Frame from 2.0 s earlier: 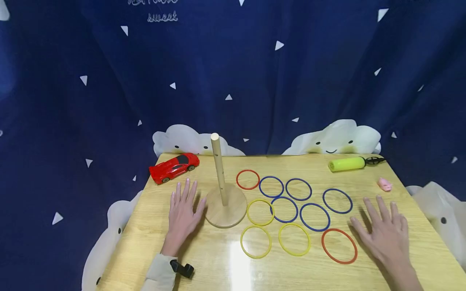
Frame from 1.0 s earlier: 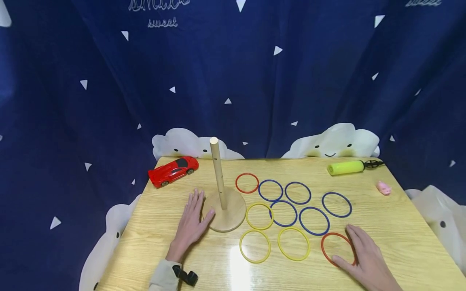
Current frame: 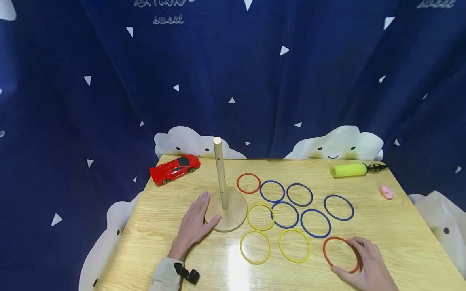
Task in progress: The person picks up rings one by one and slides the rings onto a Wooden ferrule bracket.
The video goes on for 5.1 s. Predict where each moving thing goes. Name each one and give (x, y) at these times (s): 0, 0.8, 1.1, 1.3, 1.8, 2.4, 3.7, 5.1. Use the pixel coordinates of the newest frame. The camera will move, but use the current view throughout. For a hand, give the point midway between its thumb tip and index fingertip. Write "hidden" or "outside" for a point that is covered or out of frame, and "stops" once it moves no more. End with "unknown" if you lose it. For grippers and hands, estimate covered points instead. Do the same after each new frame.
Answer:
red plastic ring: (341, 255) (338, 239) (325, 222) (316, 209) (292, 176) (260, 147) (227, 180) (228, 203)
right hand: (340, 255) (338, 240) (327, 223) (319, 210) (296, 177) (264, 149) (230, 180) (230, 202)

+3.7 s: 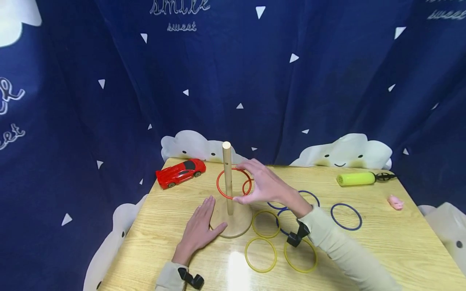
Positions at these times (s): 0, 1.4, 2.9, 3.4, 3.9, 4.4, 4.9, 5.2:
red plastic ring: (234, 184) (233, 207) stops
right hand: (237, 184) (235, 207) (303, 202) (338, 208) (351, 212) (348, 217) stops

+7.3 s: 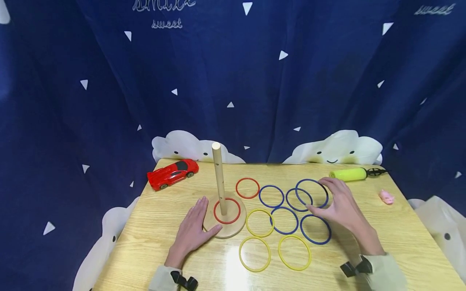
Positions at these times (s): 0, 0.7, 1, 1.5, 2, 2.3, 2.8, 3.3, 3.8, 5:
blue plastic ring: (312, 194) (293, 171) (279, 163) (256, 152) (226, 149) (222, 154) (225, 176) (227, 192) (228, 202) (228, 205)
right hand: (316, 194) (297, 173) (283, 164) (261, 154) (232, 150) (227, 155) (228, 176) (230, 192) (231, 202) (244, 199)

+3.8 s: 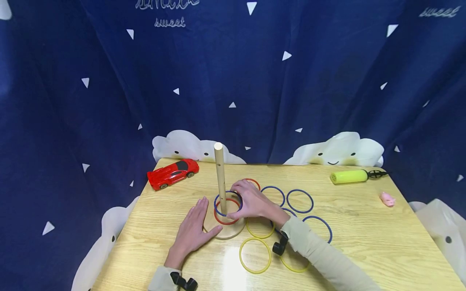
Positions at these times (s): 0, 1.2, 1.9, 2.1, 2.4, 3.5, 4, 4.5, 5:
blue plastic ring: (317, 230) (317, 230) (317, 230) (317, 230) (317, 230) (317, 231) (318, 230) (309, 214) (289, 202)
right hand: (231, 203) (245, 200) (284, 208) (300, 211) (312, 219) (318, 231) (320, 231) (310, 214) (292, 203)

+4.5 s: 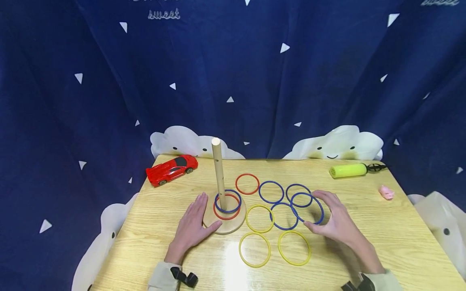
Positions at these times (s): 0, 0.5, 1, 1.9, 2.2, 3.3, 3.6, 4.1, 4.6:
blue plastic ring: (307, 209) (287, 198) (262, 174) (236, 150) (229, 148) (225, 193) (227, 206) (228, 215) (228, 215)
right hand: (309, 209) (290, 198) (266, 174) (240, 151) (234, 149) (229, 191) (229, 205) (232, 214) (249, 214)

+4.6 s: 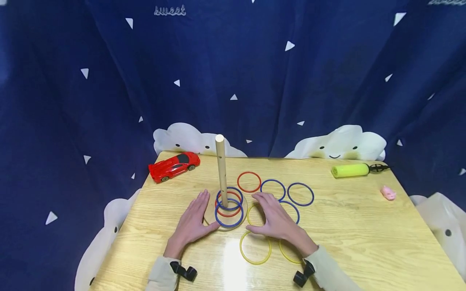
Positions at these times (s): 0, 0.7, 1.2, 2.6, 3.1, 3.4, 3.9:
yellow plastic ring: (294, 247) (294, 247) (295, 246) (296, 240) (293, 215) (284, 198) (260, 162)
right hand: (251, 211) (290, 239) (296, 244) (299, 239) (297, 216) (288, 199) (264, 163)

